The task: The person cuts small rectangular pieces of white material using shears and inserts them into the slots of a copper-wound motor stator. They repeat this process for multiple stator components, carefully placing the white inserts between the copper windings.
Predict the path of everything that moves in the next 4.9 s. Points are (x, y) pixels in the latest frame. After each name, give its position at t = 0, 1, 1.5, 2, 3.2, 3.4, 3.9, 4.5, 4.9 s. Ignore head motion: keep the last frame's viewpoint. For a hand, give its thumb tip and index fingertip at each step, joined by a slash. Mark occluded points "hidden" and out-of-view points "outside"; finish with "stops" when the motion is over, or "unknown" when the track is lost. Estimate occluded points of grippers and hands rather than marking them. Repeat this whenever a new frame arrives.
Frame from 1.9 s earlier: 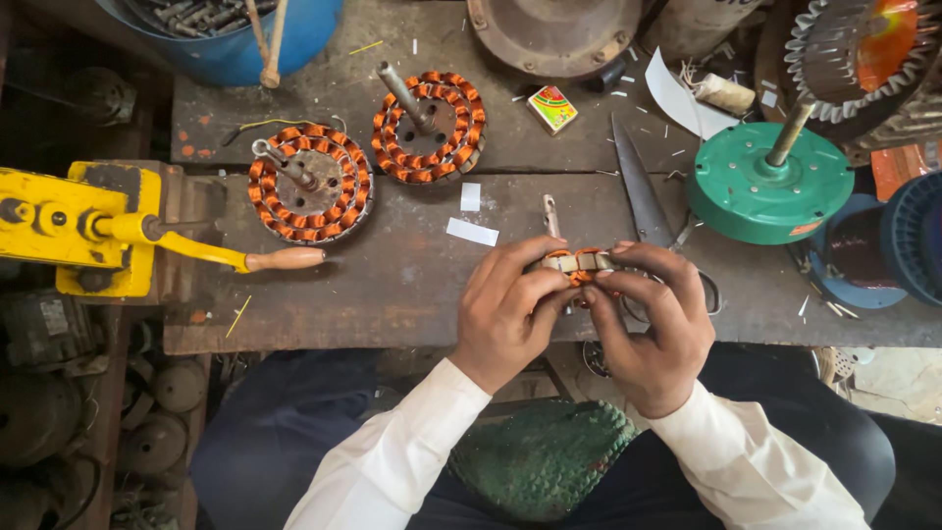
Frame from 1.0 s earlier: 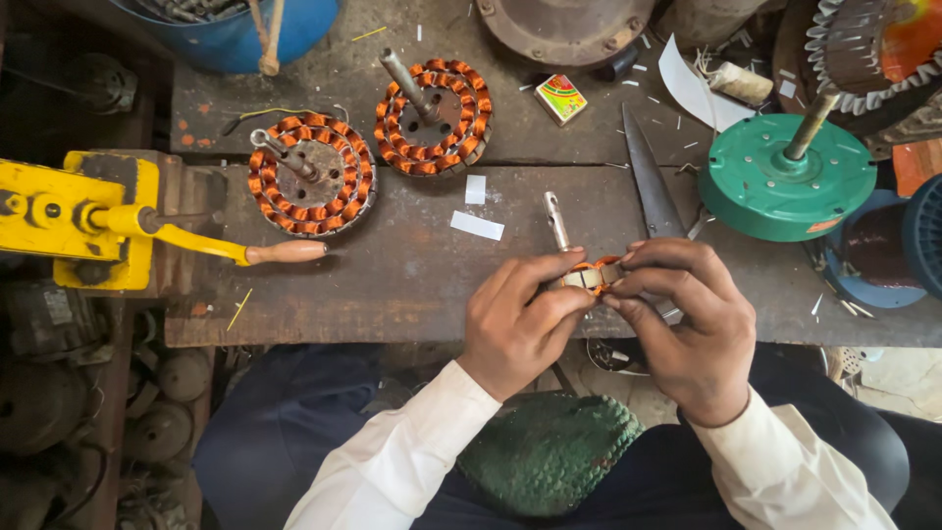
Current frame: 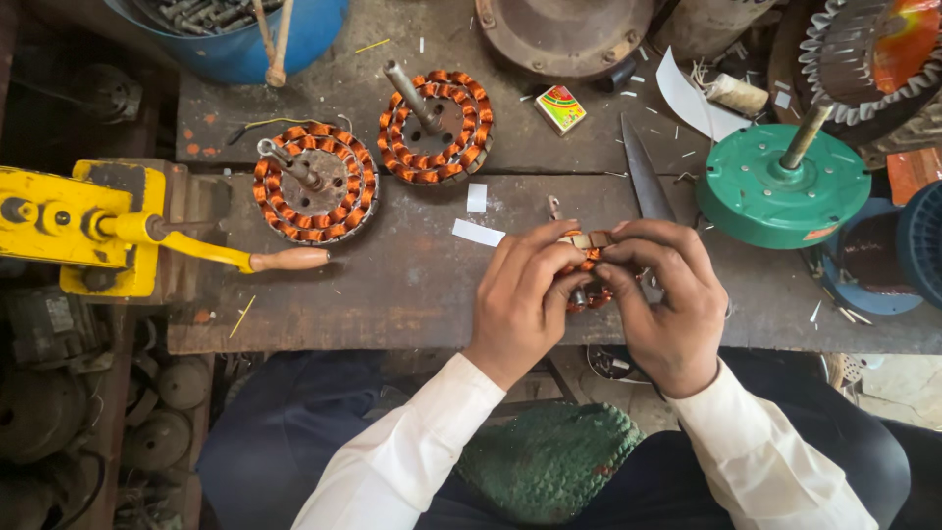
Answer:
copper-wound stator with shaft: (586, 265) (578, 263) (578, 270) (574, 276) (568, 287) stops
left hand: (580, 269)/(575, 253) (577, 268)/(554, 243) (564, 266)/(550, 247) (554, 279)/(539, 258) (536, 283)/(531, 238) (539, 286)/(533, 238) (553, 293)/(534, 238) stops
right hand: (605, 266)/(615, 249) (598, 281)/(629, 241) (608, 301)/(644, 231) (577, 321)/(611, 258) (568, 328)/(604, 271) (574, 325)/(609, 266) (581, 328)/(611, 265) stops

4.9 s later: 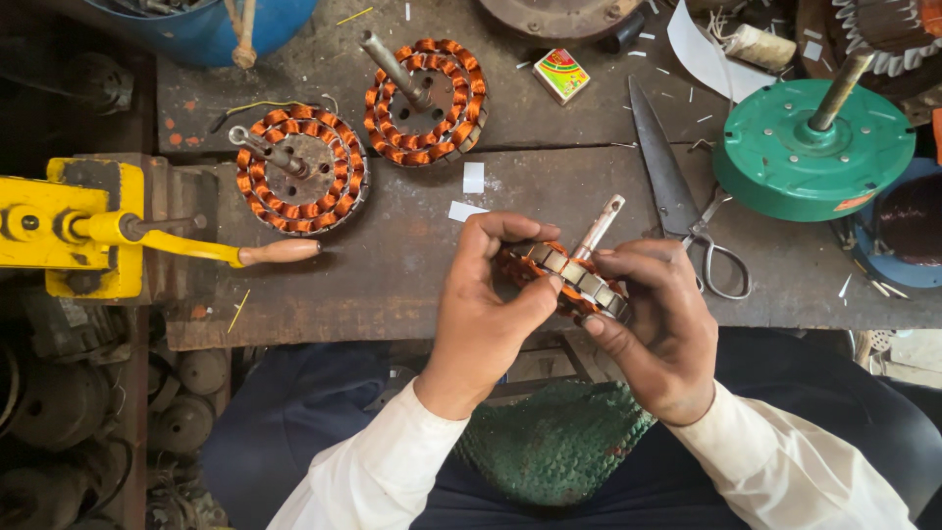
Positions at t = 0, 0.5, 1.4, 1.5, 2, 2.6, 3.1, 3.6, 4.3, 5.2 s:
left hand: (552, 282)/(533, 232) (557, 280)/(535, 232) (558, 283)/(535, 232) (560, 285)/(536, 232) (560, 283)/(533, 232) (557, 293)/(534, 211) (566, 285)/(534, 216) (566, 291)/(535, 220) (542, 296)/(545, 235) (555, 280)/(536, 214)

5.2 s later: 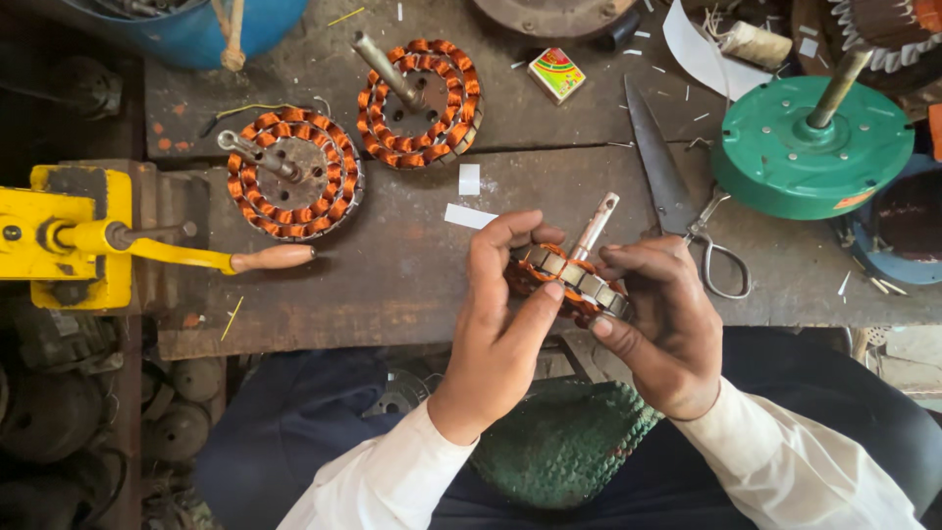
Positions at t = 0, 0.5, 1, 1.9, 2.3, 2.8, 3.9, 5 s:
copper-wound stator with shaft: (568, 281) (564, 275) (561, 276) (562, 278) (562, 279) (563, 279) (564, 280) (555, 255)
left hand: (551, 287)/(531, 221) (563, 293)/(535, 222) (561, 294)/(536, 228) (558, 298)/(532, 230) (558, 300)/(531, 232) (560, 297)/(536, 234) (557, 299)/(541, 242) (543, 292)/(520, 205)
right hand: (594, 327)/(615, 257) (606, 304)/(624, 241) (604, 302)/(615, 243) (601, 310)/(621, 238) (601, 310)/(622, 238) (600, 309)/(623, 236) (602, 312)/(621, 237) (600, 239)/(611, 187)

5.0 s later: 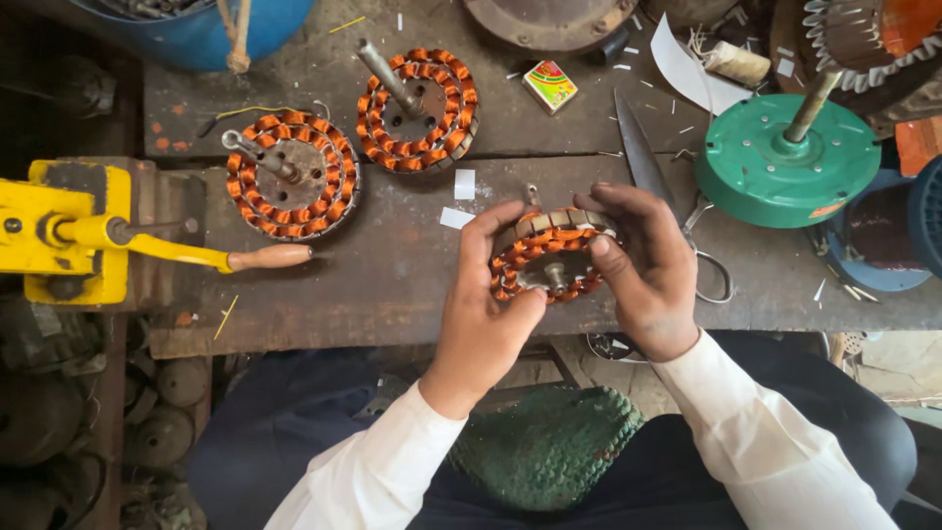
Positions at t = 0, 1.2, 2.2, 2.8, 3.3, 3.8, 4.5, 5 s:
copper-wound stator with shaft: (553, 256) (551, 298) stops
large metal shears: (651, 184) (658, 216) (909, 198) (643, 282) (474, 378) (471, 376) (501, 368) (497, 373)
white paper strip: (458, 218) (464, 231) (466, 244) (362, 192) (382, 244) (414, 250) (460, 252) (457, 250)
left hand: (540, 293)/(518, 209) (440, 251)/(446, 231) (475, 262)/(449, 221) (330, 203)/(314, 167) (363, 248)/(342, 215) (383, 267)/(370, 233) (427, 264)/(423, 234) (427, 267)/(422, 234)
right hand: (595, 243)/(606, 193) (674, 281)/(706, 212) (766, 325)/(796, 208) (652, 387)/(587, 247) (467, 458)/(472, 354) (472, 456)/(474, 363) (507, 440)/(501, 352) (509, 439)/(500, 354)

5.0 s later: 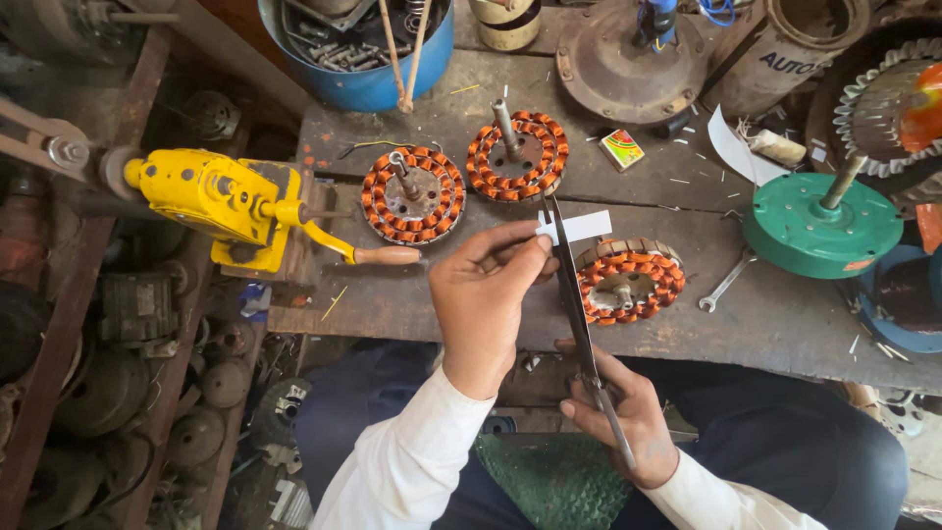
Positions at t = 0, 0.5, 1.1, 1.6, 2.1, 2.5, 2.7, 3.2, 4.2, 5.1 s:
large metal shears: (581, 331) (583, 330) (583, 350) (788, 247) (739, 271) (737, 226) stops
white paper strip: (575, 227) (579, 226) (545, 251) (521, 269) stops
small white paper insert: hidden hidden (547, 257) (554, 252) (561, 247) (566, 243) (589, 252) (617, 273) (620, 288) (638, 300)
left hand: (540, 246)/(536, 224) (544, 246)/(537, 223) (538, 260)/(535, 262) (518, 264)/(508, 257) (514, 260)/(504, 251) (565, 246)/(568, 229) (580, 254)/(578, 241) (606, 280)/(608, 267) (609, 283)/(610, 280) (628, 303)/(630, 284)
right hand: (566, 413)/(561, 345) (566, 411)/(561, 346) (563, 424)/(558, 364) (726, 312)/(781, 265) (711, 321)/(735, 272) (721, 304)/(742, 273) (684, 280)/(695, 250) (627, 281)/(639, 268) (629, 298)/(637, 283) (645, 312)/(656, 297)

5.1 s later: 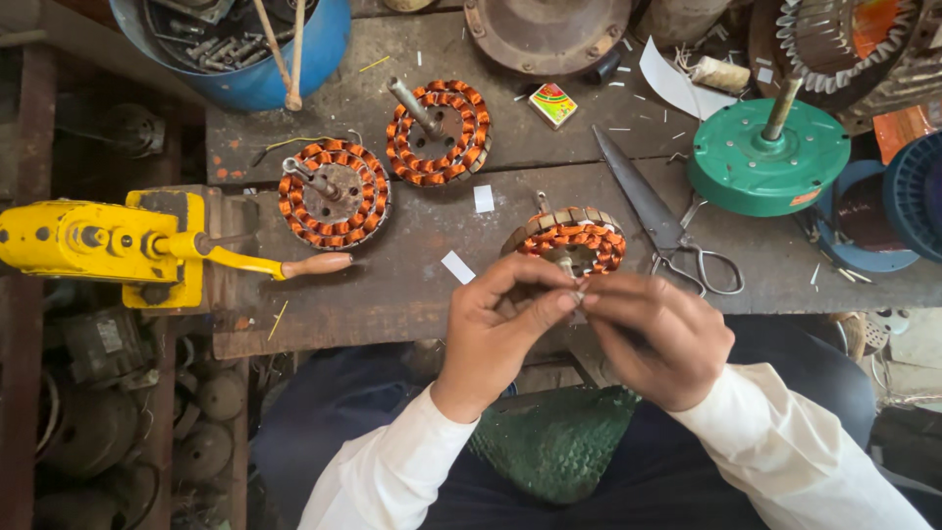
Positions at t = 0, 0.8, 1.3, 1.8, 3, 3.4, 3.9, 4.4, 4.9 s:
copper-wound stator with shaft: (567, 247) (567, 247) (567, 247) (566, 257) (598, 266) (587, 277) (574, 280) (566, 295) (565, 290)
small white paper insert: (578, 296) (571, 316) (594, 269) (568, 236) (609, 279) (627, 250) (616, 259) (608, 276) (607, 272)
copper-wound stator with shaft: (437, 132) (437, 132) (437, 132) (437, 132) (437, 132) (437, 132) (437, 132) (452, 133) (455, 127)
left hand: (568, 301)/(568, 278) (561, 308)/(557, 307) (536, 275)/(529, 261) (553, 257)/(541, 236) (582, 290)/(585, 274) (602, 305)/(585, 269) (404, 160)/(364, 126) (444, 78)/(444, 56) (440, 66)/(421, 47)
right hand: (590, 305)/(595, 292) (583, 322)/(590, 304) (608, 271)/(616, 260) (585, 269)/(571, 243) (614, 287)/(622, 284) (629, 254)/(651, 250) (620, 265)/(642, 258) (613, 282)/(631, 273) (613, 279)/(631, 269)

